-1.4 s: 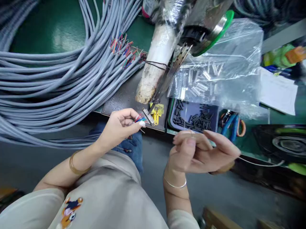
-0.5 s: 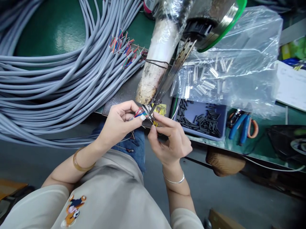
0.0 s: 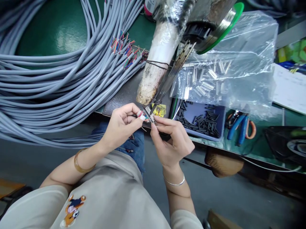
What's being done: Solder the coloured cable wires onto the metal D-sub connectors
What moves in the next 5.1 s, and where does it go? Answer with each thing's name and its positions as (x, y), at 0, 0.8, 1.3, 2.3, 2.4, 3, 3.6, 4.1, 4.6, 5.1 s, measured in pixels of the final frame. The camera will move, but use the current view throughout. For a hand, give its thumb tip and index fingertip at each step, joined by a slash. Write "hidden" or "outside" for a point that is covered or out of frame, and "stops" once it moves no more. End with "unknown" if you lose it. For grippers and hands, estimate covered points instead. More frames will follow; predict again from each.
grey cable with metal D-sub connector: (148, 114) (149, 113) (149, 120) (149, 120) (151, 125) (154, 128) (152, 131) (149, 126) (148, 123) (146, 120)
thin silver solder wire: (177, 110) (178, 109) (176, 110) (181, 115) (188, 115) (173, 115) (181, 129) (184, 122) (174, 116) (173, 114)
left hand: (149, 120)/(141, 120) (150, 119)/(142, 120) (148, 125)/(142, 125) (146, 124)/(140, 126) (147, 129)/(143, 131) (146, 136)/(142, 130) (146, 140)/(144, 138) (143, 134)/(139, 132) (146, 134)/(140, 131) (146, 126)/(138, 123)
right hand: (151, 124)/(153, 129) (152, 123)/(154, 132) (154, 126)/(155, 130) (160, 127)/(162, 130) (165, 126)/(167, 129) (159, 135)/(161, 138) (149, 139)/(147, 137) (149, 138)/(157, 134) (153, 133)/(154, 137) (151, 133)/(152, 137)

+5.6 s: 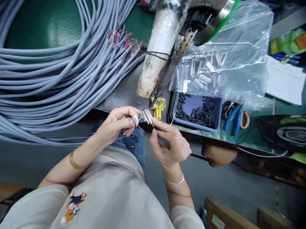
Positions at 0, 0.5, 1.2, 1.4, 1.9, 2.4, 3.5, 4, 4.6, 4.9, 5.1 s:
grey cable with metal D-sub connector: (147, 116) (147, 118) (148, 116) (148, 117) (150, 119) (151, 118) (148, 109) stops
thin silver solder wire: (175, 111) (176, 113) (177, 112) (177, 112) (179, 110) (176, 116) (179, 105) stops
left hand: (139, 124)/(135, 124) (141, 125)/(136, 124) (141, 125)/(140, 124) (141, 128)/(139, 128) (143, 127)/(146, 125) (144, 128)/(144, 128) (144, 114)/(142, 116) (144, 113)/(143, 115) (144, 113)/(144, 115) (145, 115)/(144, 114) (145, 117)/(143, 118)
right hand: (151, 129)/(152, 135) (150, 131)/(151, 133) (155, 125)/(156, 130) (155, 125)/(156, 131) (159, 127)/(161, 131) (143, 144)/(142, 149) (152, 121)/(152, 126) (152, 118)/(154, 124) (152, 120)/(151, 127) stops

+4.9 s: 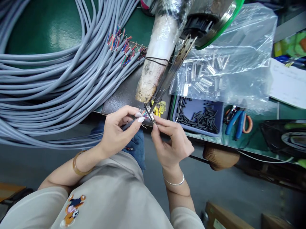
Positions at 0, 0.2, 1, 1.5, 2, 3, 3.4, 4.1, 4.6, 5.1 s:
grey cable with metal D-sub connector: (148, 113) (148, 114) (150, 112) (148, 114) (149, 139) (150, 132) (149, 130) (148, 132) (148, 130) (148, 126)
thin silver solder wire: (180, 110) (179, 110) (178, 107) (179, 110) (177, 113) (174, 118) (175, 118) hidden hidden hidden
left hand: (145, 120)/(143, 119) (144, 121)/(142, 123) (142, 117)/(143, 124) (142, 122)/(145, 125) (137, 148)/(146, 148) (143, 139)/(144, 141) (141, 138)/(144, 140) (137, 145)/(147, 136) (143, 145)/(143, 147) (142, 131)/(139, 133)
right hand: (153, 124)/(154, 131) (153, 126)/(153, 131) (150, 123)/(151, 125) (152, 125)/(154, 129) unknown

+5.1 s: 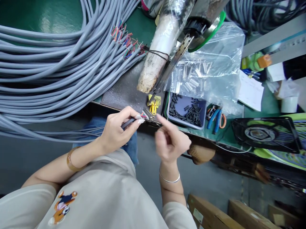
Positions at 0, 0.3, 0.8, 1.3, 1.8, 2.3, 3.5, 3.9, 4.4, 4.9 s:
grey cable with metal D-sub connector: (148, 116) (150, 115) (147, 102) (147, 101) (147, 105) (145, 102) (148, 101) stops
thin silver solder wire: hidden hidden (168, 103) (170, 101) (170, 102) (166, 103) (170, 99) (169, 97) hidden hidden
left hand: (142, 120)/(138, 122) (144, 120)/(143, 123) (142, 109)/(139, 112) (144, 107)/(139, 109) (141, 112)/(143, 114) (143, 113)/(144, 111) (142, 109)/(142, 112) (142, 107)/(144, 109) stops
right hand: (158, 128)/(159, 116) (160, 124)/(159, 121) (152, 116)/(151, 122) (151, 115)/(151, 121) (152, 117)/(151, 121) (149, 119)/(148, 123) (151, 115)/(153, 119) (151, 112)/(153, 116) (149, 110)/(151, 114) (147, 111)/(150, 114)

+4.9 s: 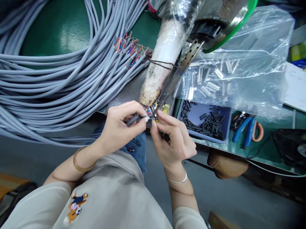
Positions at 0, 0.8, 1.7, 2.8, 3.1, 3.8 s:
grey cable with metal D-sub connector: (151, 113) (150, 115) (148, 119) (151, 117) (149, 146) (123, 146)
left hand: (146, 119)/(145, 123) (146, 120)/(143, 122) (146, 122)/(142, 123) (146, 122)/(146, 123) (143, 151)/(147, 156) (104, 105)/(114, 101)
right hand: (151, 122)/(152, 127) (149, 124)/(151, 128) (168, 135)/(171, 129) (153, 126)/(154, 131) (178, 130)/(184, 131) (173, 133)/(171, 132)

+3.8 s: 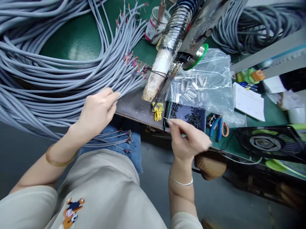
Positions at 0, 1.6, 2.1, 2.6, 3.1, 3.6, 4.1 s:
grey cable with bare coloured wires: hidden (140, 118) (162, 162) (118, 119) (146, 124) stops
thin silver solder wire: hidden (201, 122) (187, 129) (176, 135) (178, 113) (177, 112) (180, 112)
left hand: (114, 101)/(121, 99) (147, 124)/(142, 120) (160, 163)/(157, 167) (124, 121)/(121, 121) (152, 130)/(145, 127) (151, 127)/(145, 135) (154, 125)/(146, 133)
right hand: (169, 122)/(167, 121) (216, 129)/(211, 127) unknown

